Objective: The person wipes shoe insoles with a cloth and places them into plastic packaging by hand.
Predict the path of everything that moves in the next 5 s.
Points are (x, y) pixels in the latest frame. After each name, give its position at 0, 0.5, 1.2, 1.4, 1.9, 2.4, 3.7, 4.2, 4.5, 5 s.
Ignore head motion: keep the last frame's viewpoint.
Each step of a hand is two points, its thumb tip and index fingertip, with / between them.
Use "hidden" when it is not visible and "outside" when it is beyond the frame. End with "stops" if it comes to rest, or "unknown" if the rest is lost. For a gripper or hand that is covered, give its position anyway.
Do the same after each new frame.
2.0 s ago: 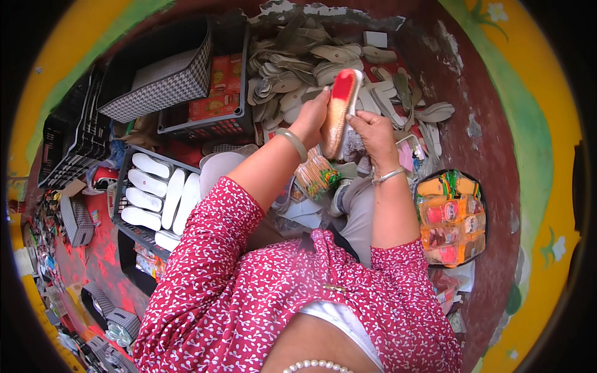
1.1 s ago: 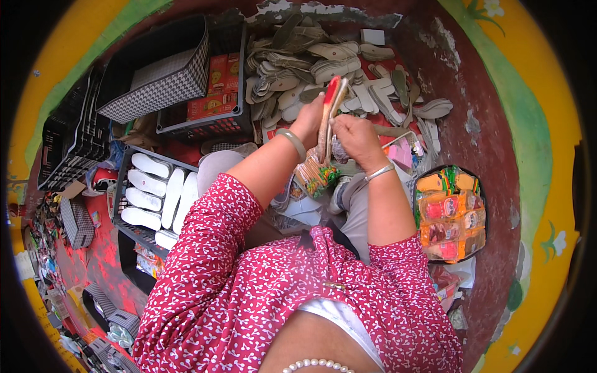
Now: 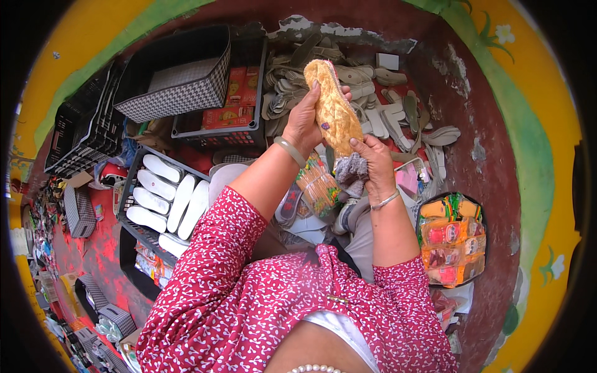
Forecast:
pair of fuzzy yellow insoles: (333, 107) (343, 118) (413, 131) (422, 131) (450, 211) (445, 210) (451, 210) stops
gray cloth: (351, 169) (347, 162) (381, 148) (383, 148) (361, 138) (361, 145) (357, 135) (362, 112) (419, 134) (411, 142)
left hand: (313, 83)/(334, 81) (335, 101)/(340, 96) (375, 167)/(377, 147) (376, 167)/(379, 164) (355, 153)/(356, 152) (351, 158)/(352, 156) (350, 148)/(349, 147) (362, 146)/(367, 127) (337, 119)/(340, 117) (314, 186)/(312, 179)
right hand: (352, 139)/(347, 137) (347, 142)/(349, 129) (405, 131)/(399, 129) (410, 131)/(403, 126) (448, 209)/(448, 214) (445, 215)/(452, 217) (432, 197)/(440, 189) (369, 122)/(369, 111) (424, 137)/(423, 131) (446, 130)/(435, 117)

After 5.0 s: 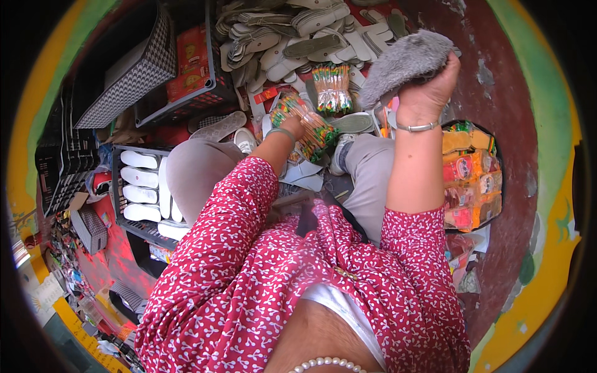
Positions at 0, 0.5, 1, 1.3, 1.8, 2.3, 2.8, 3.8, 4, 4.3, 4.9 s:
gray cloth: (407, 65) (419, 62) (408, 61) (398, 72) (337, 91) hidden hidden hidden (357, 112) hidden hidden
tied bundle of packaged insoles: (304, 125) (306, 130) (316, 107) (261, 56) (276, 71) (274, 81) (277, 76) (273, 62) (272, 64) (266, 68) (279, 73)
left hand: (302, 128)/(299, 120) (304, 130)/(301, 127) (292, 101)/(291, 103) (236, 47)/(238, 45) (263, 57)/(257, 59) (282, 64)/(270, 64) (288, 69)/(280, 67) (242, 39)/(267, 32) (240, 40)/(266, 33) (231, 37)/(256, 29) (257, 37)/(227, 21)
right hand: (451, 49)/(433, 32) (461, 55)/(445, 37) (468, 52)/(443, 41) (415, 33)/(409, 25) (312, 56)/(306, 46) (311, 65)/(312, 42) (306, 65)/(307, 57) (333, 74)/(326, 44) (321, 77)/(311, 47) (318, 90)/(302, 73) (310, 95)/(311, 68)

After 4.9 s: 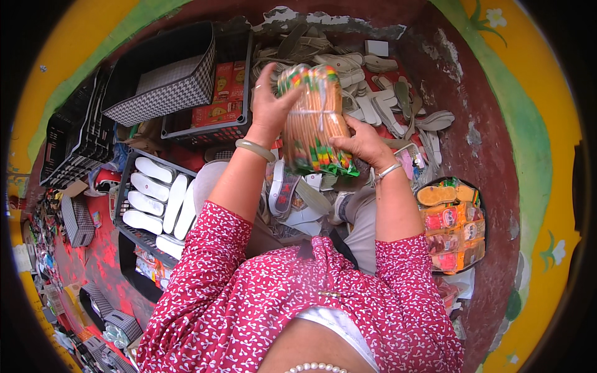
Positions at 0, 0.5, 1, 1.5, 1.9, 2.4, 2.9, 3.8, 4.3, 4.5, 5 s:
tied bundle of packaged insoles: (313, 118) (325, 136) (324, 139) (319, 179) (288, 208) (294, 205) (281, 221) (296, 222) (304, 218) (312, 214) (312, 214)
left hand: (301, 87)/(278, 67) (316, 137)/(329, 116) (316, 134)/(325, 121) (305, 184)/(317, 162) (274, 216)/(290, 198) (283, 200)/(295, 199) (284, 227)/(289, 224) (285, 203)/(289, 196) (295, 186)/(302, 177) (291, 197)/(307, 167) (290, 197)/(296, 167)
right hand: (331, 141)/(332, 120) (338, 153)/(346, 132) (335, 155)/(344, 137) (343, 210)/(352, 160) (312, 241)/(333, 193) (310, 240)/(328, 197) (300, 251)/(313, 214) (305, 255)/(320, 212) (319, 248)/(332, 201) (333, 245)/(348, 197) (329, 245)/(348, 201)

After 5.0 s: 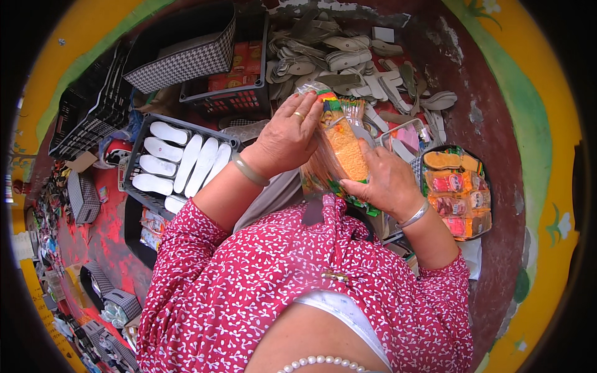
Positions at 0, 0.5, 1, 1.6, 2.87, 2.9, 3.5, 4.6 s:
tied bundle of packaged insoles: (332, 149) (335, 162) (341, 174) (342, 174) (339, 166) (339, 166) (324, 155) (343, 146)
orange insoles in colorful plastic packet: hidden (347, 158) (359, 150) (366, 155) (393, 164) (410, 167) (360, 155) (405, 99)
orange insoles in colorful plastic packet: hidden hidden hidden hidden hidden hidden (350, 159) (398, 101)
left hand: (312, 134)/(319, 102) (311, 141)/(323, 126) (314, 139)/(328, 131) (314, 140)/(335, 129) (315, 127)/(322, 120) (314, 126)/(323, 119) (309, 190)/(306, 168) (338, 139)/(346, 141)
right hand: (349, 182)/(365, 140) (360, 202)/(372, 158) (396, 186)/(387, 146) (394, 186)/(384, 145) (412, 219)/(414, 163) (418, 216)/(422, 158) (361, 199)/(374, 155) (420, 119)/(400, 106)

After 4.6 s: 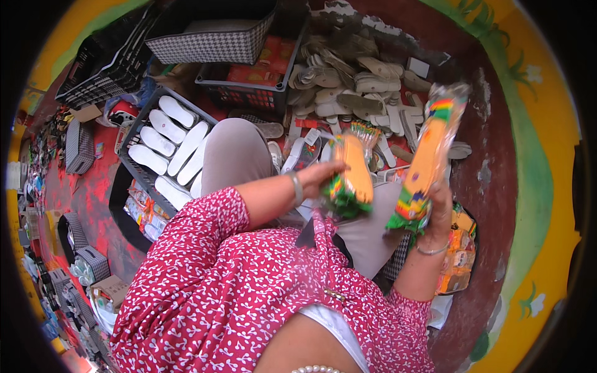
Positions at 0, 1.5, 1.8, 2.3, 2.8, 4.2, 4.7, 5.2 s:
gray cloth: hidden hidden (322, 219) (336, 221) (356, 207) (335, 213) (343, 159) (321, 142)
tied bundle of packaged insoles: (350, 175) hidden hidden hidden (325, 150) hidden hidden hidden
orange insoles in colorful plastic packet: (429, 157) (315, 132) (294, 155) (361, 149) (374, 135) (302, 137) (302, 144) (318, 175)
orange insoles in colorful plastic packet: (421, 157) (295, 134) (255, 180) (276, 169) (284, 199) (267, 228) stops
left hand: (347, 168)/(353, 171) (314, 149)/(327, 120) (276, 161)/(292, 141) (293, 148)/(300, 139) (296, 198)/(298, 170) (286, 109)/(316, 114) (289, 106)/(322, 110) (310, 129)/(341, 126)
right hand: (438, 184)/(421, 160) (300, 182)/(335, 131) (290, 191)/(292, 152) (391, 173)/(353, 149) (365, 178)/(374, 138) (340, 166)/(343, 143) (376, 169)/(364, 125) (313, 152)/(328, 114)

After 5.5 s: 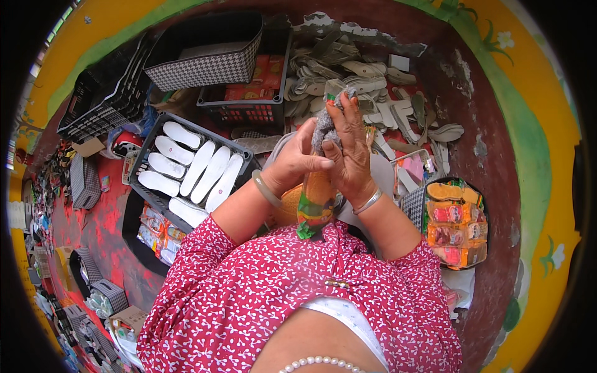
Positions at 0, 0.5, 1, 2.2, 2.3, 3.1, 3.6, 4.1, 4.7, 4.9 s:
gray cloth: (324, 131) (319, 122) (349, 115) (363, 111) (377, 110) (341, 97) (304, 138) (350, 160) (364, 140) (392, 132)
orange insoles in colorful plastic packet: (321, 166) (316, 161) (325, 172) (324, 165) (336, 159) (323, 128) (293, 117) (259, 102) (296, 104) (328, 124)
left hand: (328, 160)/(335, 114) (306, 137)/(327, 96) (344, 167)/(358, 129) (340, 151)/(337, 114) (345, 164)/(350, 138) (314, 107)/(329, 109) (278, 102)/(302, 102) (232, 92)/(254, 76) (304, 117)/(296, 102) (332, 164)/(327, 163)
right hand: (324, 143)/(331, 106) (311, 139)/(319, 100) (327, 99)/(328, 107) (349, 96)/(353, 89) (363, 88)/(368, 87) (333, 92)/(338, 68) (294, 169)/(286, 134) (379, 129)/(359, 124) (366, 117)/(371, 109) (385, 118)/(389, 110)

